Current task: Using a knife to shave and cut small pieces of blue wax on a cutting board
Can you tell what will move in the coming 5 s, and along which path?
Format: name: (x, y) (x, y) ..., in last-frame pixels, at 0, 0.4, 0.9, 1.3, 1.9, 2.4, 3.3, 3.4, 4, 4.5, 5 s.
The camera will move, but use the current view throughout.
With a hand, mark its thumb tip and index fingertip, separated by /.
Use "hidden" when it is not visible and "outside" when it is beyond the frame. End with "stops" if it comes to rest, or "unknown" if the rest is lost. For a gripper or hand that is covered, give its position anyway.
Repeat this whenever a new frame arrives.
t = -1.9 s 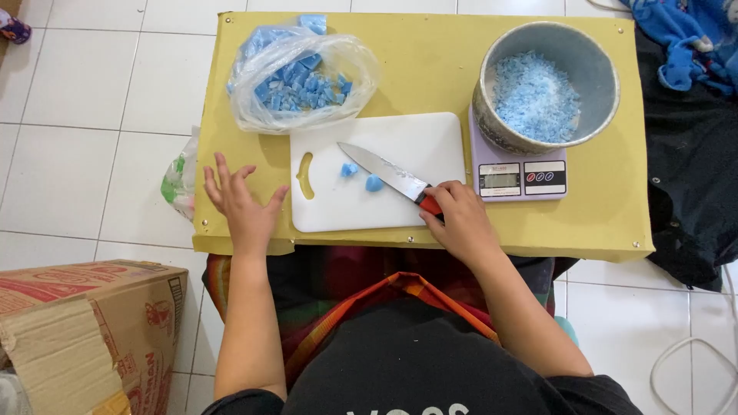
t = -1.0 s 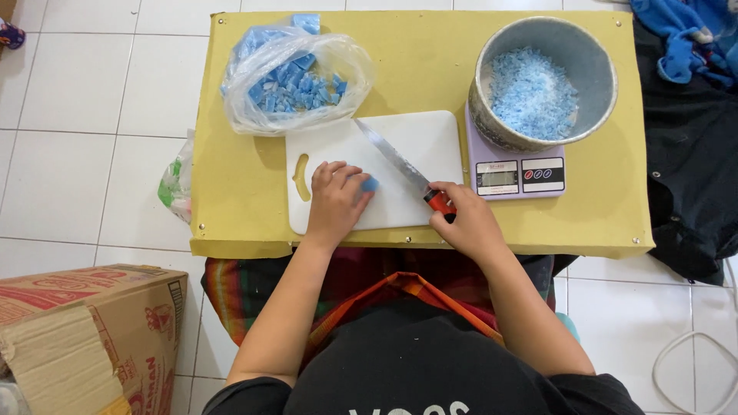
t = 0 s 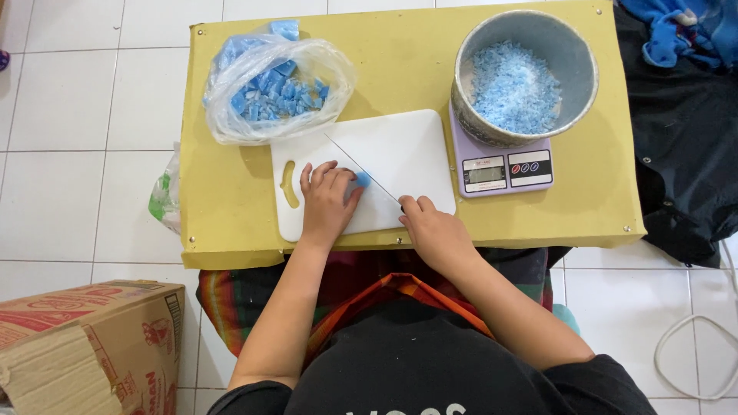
small blue wax chunk: (362, 179) (364, 178) (358, 184) (358, 184) (347, 202) (353, 190) (360, 174) stops
left hand: (361, 187)/(354, 180) (346, 178)/(349, 151) (341, 178)/(358, 152) (337, 180)/(354, 152) (352, 208)/(355, 189) (353, 180)/(338, 162) (354, 181)/(354, 175) (349, 178)/(348, 166) (338, 171)/(347, 152) (344, 169)/(349, 155) (347, 178)/(348, 161)
right hand: (405, 218)/(407, 206) (405, 222)/(408, 213) (401, 215)/(413, 212) (400, 209)/(412, 210) (403, 205)/(413, 199) (404, 217)/(404, 203) (407, 206)/(409, 197) (406, 209)/(410, 202) (403, 205)/(410, 209) (407, 206)/(411, 209) (417, 205)/(425, 202)

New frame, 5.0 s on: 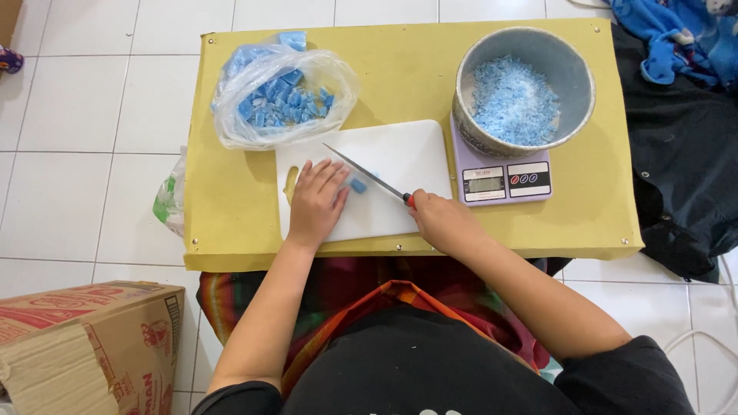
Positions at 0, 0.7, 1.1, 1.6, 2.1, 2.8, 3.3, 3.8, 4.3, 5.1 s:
kitchen knife with red and black handle: (382, 183) (378, 191) (375, 189) (377, 190) (380, 189) (376, 194) (375, 195) (374, 196) (370, 198) (373, 187)
left hand: (347, 186)/(349, 169) (336, 177)/(347, 155) (334, 180)/(347, 157) (333, 184)/(346, 156) (335, 188)/(344, 150) (333, 184)/(342, 158) (341, 184)/(342, 156) (337, 181)/(339, 155) (331, 180)/(336, 157) (326, 180)/(325, 150)
right hand: (416, 213)/(424, 211) (415, 215)/(420, 220) (415, 211)/(414, 214) (402, 212)/(413, 212) (401, 214)/(417, 217) (399, 217)/(413, 219) (397, 219)/(412, 221) (395, 219)/(410, 223) (392, 223)/(405, 224) (394, 217)/(409, 222)

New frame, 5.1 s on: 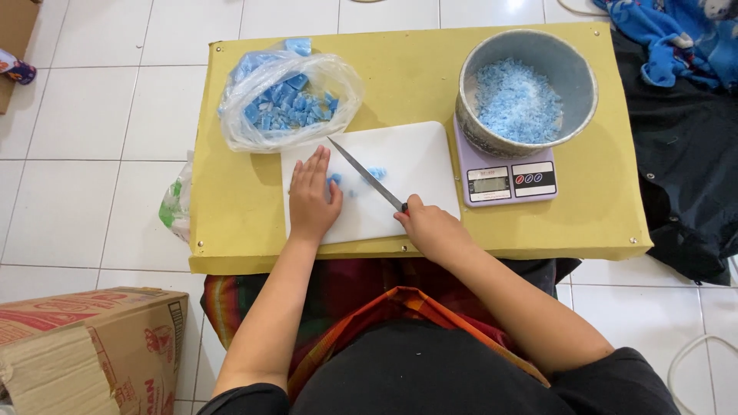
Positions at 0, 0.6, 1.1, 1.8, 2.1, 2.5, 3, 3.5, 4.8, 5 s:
kitchen knife with red and black handle: (378, 187) (373, 213) (382, 195) (374, 192) stops
small blue wax chunk: (334, 179) (309, 169) (344, 180) (356, 183) stops
left hand: (331, 182)/(330, 151) (309, 174)/(302, 167) (339, 180)/(340, 177) (353, 192)/(355, 191) (353, 186)/(350, 159) (351, 186)/(353, 159) (351, 185)/(348, 153) (346, 182)/(348, 158) (364, 193)/(354, 183) (351, 190)/(341, 179)
right hand: (399, 216)/(415, 221) (396, 242)/(408, 247) (404, 232)/(416, 234) (407, 231)/(414, 228) (403, 228)/(412, 225) (402, 219)/(411, 217) (399, 219)/(413, 220) (404, 220)/(413, 220) stops

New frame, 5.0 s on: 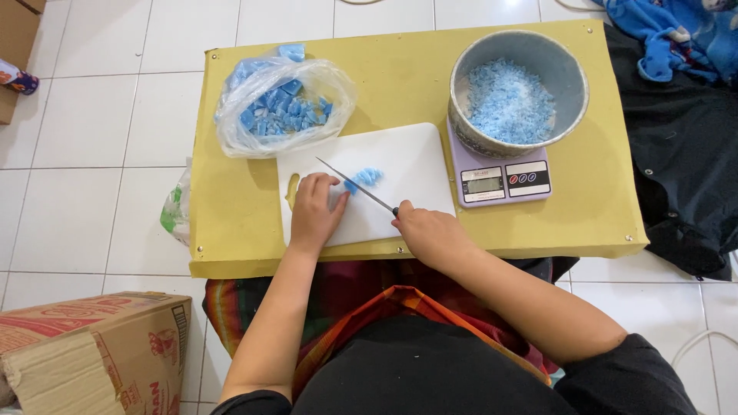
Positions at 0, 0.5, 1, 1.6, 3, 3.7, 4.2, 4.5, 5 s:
left hand: (347, 193)/(337, 182) (334, 184)/(346, 163) (335, 186)/(347, 162) (333, 186)/(342, 162) (330, 186)/(335, 165) (329, 186)/(334, 162) (330, 186)/(335, 165) (330, 186)/(337, 166) (329, 186)/(333, 160)
right hand: (400, 224)/(412, 226) (402, 222)/(408, 222) (396, 222)/(407, 223) (393, 223)/(406, 225) (399, 231)/(403, 227) (387, 221)/(399, 220) stops

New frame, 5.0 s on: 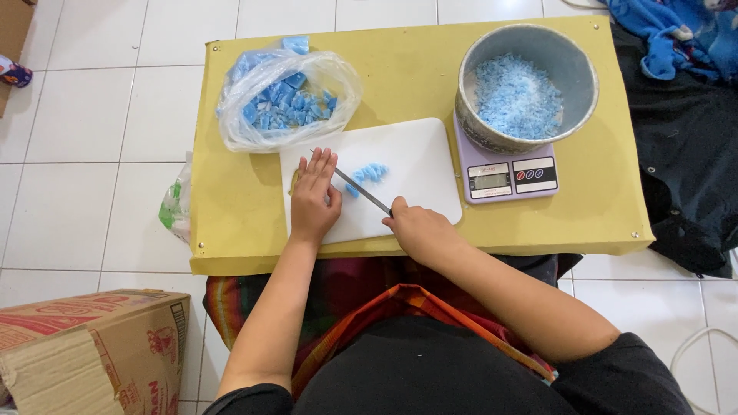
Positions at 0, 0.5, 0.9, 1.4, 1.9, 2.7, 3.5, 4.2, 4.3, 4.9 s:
kitchen knife with red and black handle: (367, 196) (365, 198) (362, 202) (371, 194) (366, 200) (369, 195) (377, 182) (377, 191) (381, 188) (377, 194)
left hand: (333, 181)/(337, 155) (331, 182)/(337, 162) (331, 183)/(336, 166) (334, 184)/(340, 156) (334, 186)/(339, 164) (336, 186)/(341, 158) (357, 195)/(357, 187) (341, 179)/(341, 178) (354, 188)/(355, 187) (335, 180)/(351, 158)
right hand: (389, 221)/(403, 224) (388, 225)/(401, 226) (388, 230)/(399, 232) (395, 221)/(409, 221) (390, 228)/(402, 228) (393, 222)/(406, 222) (399, 210)/(413, 213) (403, 222)/(415, 223) stops

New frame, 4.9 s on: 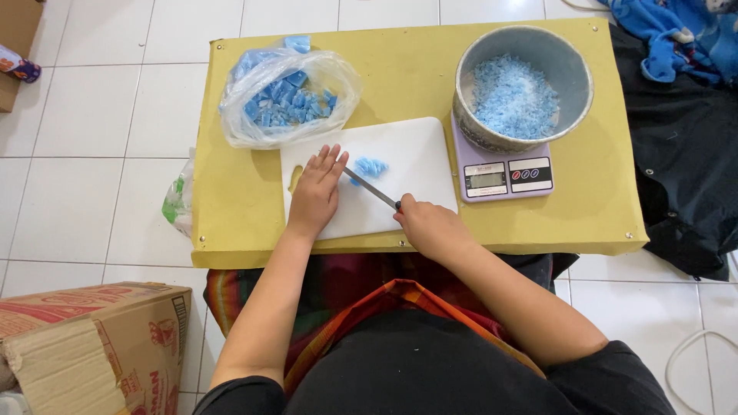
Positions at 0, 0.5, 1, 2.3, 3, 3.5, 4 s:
kitchen knife with red and black handle: (375, 190) (372, 189) (372, 192) (392, 175) (379, 184) (378, 184) (377, 177)
left hand: (335, 176)/(350, 155) (335, 179)/(349, 159) (336, 183)/(347, 156) (334, 182)/(340, 158) (340, 173)/(335, 141) (347, 185)/(343, 156) (345, 180)/(339, 151)
right hand: (402, 218)/(412, 220) (405, 220)/(407, 218) (396, 218)/(406, 219) (414, 209)/(426, 212) (411, 204)/(420, 203) (406, 197)/(417, 198) (404, 188)/(416, 186)

